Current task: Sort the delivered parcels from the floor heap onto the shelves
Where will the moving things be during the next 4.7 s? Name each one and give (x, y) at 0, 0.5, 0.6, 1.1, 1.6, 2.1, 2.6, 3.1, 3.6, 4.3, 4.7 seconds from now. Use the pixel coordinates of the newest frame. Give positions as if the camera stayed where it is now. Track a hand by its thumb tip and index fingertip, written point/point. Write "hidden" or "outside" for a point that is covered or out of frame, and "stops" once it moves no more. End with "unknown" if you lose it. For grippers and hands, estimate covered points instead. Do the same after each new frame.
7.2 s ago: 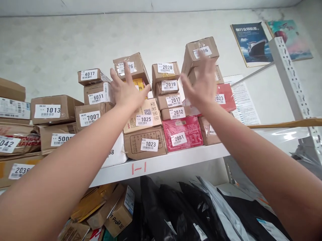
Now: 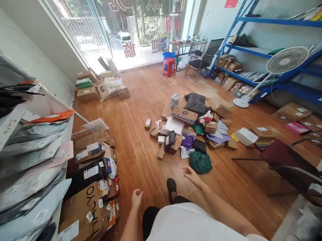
left hand: (143, 190)/(142, 192) (155, 128)/(157, 127) (153, 124)/(156, 123) (151, 114)/(152, 114) (151, 103)/(151, 102) (153, 98)/(153, 98) (156, 97)/(155, 97) (158, 95)/(157, 96) (169, 97)/(167, 98) (183, 117)/(184, 116) (170, 119)/(172, 119)
right hand: (178, 168)/(180, 168) (154, 139)/(157, 141) (150, 134)/(152, 136) (143, 123)/(146, 125) (142, 109)/(144, 109) (144, 104)/(147, 106) (147, 102)/(150, 104) (149, 101)/(152, 103) (161, 102)/(163, 104) (185, 126)/(187, 125) (171, 124)/(171, 124)

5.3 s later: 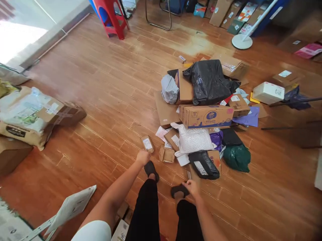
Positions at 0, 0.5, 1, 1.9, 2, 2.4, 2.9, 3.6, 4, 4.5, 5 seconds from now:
white padded mailer: (162, 133) (162, 133) (160, 129) (155, 137) (153, 136) (145, 144) (139, 142) (140, 137) stops
flat black mailer with white label: hidden hidden (173, 129) (163, 138) (160, 141) (156, 148) (145, 146) (145, 143) stops
small black mailer with white label: hidden hidden hidden (165, 132) (165, 132) (165, 132) (165, 132) (165, 132) (164, 132) (156, 135) (152, 136)
white padded mailer with blue-marked label: hidden hidden (168, 145) (168, 145) (168, 145) (168, 145) (168, 145) (168, 145) (168, 145) (168, 145) (156, 145)
left hand: (151, 157)/(150, 159) (164, 143)/(163, 143) (157, 132)/(159, 132) (152, 134)/(151, 129) (150, 134)/(150, 129) (152, 144)/(153, 145) (135, 144)/(140, 145) (143, 142)/(138, 139) (142, 142)/(143, 140) stops
right hand: (182, 181)/(188, 187) (170, 151)/(170, 147) (175, 132)/(176, 132) (166, 143)/(166, 143) (164, 145)/(164, 144) (161, 149)/(161, 148) (151, 148)/(150, 148) (162, 132)/(164, 130) (160, 133)/(161, 133) (156, 138)/(159, 135) unknown

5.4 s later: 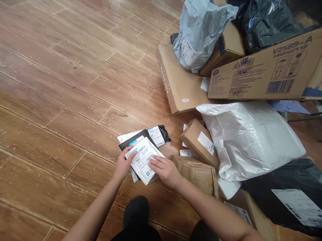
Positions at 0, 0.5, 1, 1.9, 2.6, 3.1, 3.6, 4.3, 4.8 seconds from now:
flat black mailer with white label: (136, 139) (143, 136) (142, 136) (128, 135) (131, 132) (133, 130) (134, 130) (133, 131) (134, 127)
small black mailer with white label: (158, 135) (158, 135) (158, 135) hidden (156, 135) (154, 134) (139, 150) (142, 150) (125, 147)
white padded mailer with blue-marked label: (145, 159) (137, 152) (137, 152) (130, 158) hidden hidden hidden hidden hidden
white padded mailer with blue-marked label: (188, 153) hidden hidden (151, 149) (135, 157) (137, 156) (132, 169) (130, 172) hidden
white padded mailer with printed label: (185, 128) (185, 128) (185, 128) (185, 128) (185, 128) (185, 128) (185, 128) (196, 133) (142, 148)
brown rectangular box with white label: (201, 143) (201, 143) (201, 143) (201, 143) (201, 143) (201, 143) (201, 143) (210, 149) (206, 140)
left hand: (134, 151)/(135, 148) (137, 153)/(134, 147) (131, 149)/(116, 138) (120, 153)/(131, 149) (128, 152)/(113, 143) (129, 151)/(128, 147) (130, 150)/(129, 148) (132, 151)/(127, 151) (130, 153)/(127, 149)
right hand: (155, 168)/(149, 165) (168, 150)/(166, 148) unknown

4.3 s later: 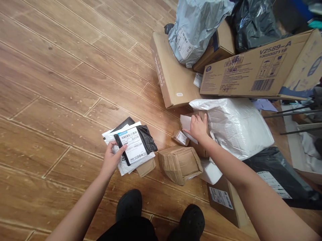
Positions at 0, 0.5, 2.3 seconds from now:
flat black mailer with white label: (125, 125) (127, 121) (132, 121)
small black mailer with white label: (135, 144) (117, 141) (127, 152)
white padded mailer with printed label: (189, 127) (137, 142) (129, 129)
brown rectangular box with white label: (200, 142) (197, 133) (197, 133)
right hand: (184, 128)/(189, 118) (152, 152)/(149, 154) (138, 133)/(137, 135)

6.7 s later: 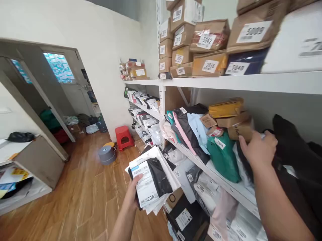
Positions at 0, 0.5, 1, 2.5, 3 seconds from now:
small black mailer with white label: (150, 181) (137, 155) (133, 134) hidden hidden
left hand: (143, 174)/(144, 170) (135, 149)/(136, 149) (133, 130)/(136, 132) unknown
right hand: (234, 134)/(238, 127) (140, 156)/(145, 145) (135, 133)/(140, 129) unknown

